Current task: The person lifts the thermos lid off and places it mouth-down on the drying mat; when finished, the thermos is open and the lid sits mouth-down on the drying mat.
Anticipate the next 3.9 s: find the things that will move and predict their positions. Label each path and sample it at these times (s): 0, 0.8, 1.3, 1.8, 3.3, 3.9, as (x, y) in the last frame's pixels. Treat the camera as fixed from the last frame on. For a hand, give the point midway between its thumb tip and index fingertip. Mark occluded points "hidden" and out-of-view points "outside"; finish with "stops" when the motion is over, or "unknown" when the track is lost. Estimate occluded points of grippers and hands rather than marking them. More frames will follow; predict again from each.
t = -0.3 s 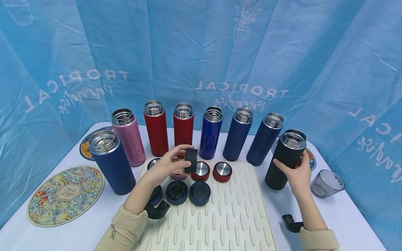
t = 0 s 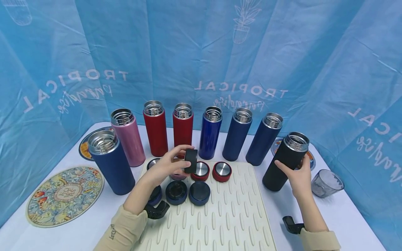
black thermos lid: (191, 160) (203, 163) (227, 187) (229, 194) stops
left hand: (188, 155) (201, 158) (224, 185) (225, 192) stops

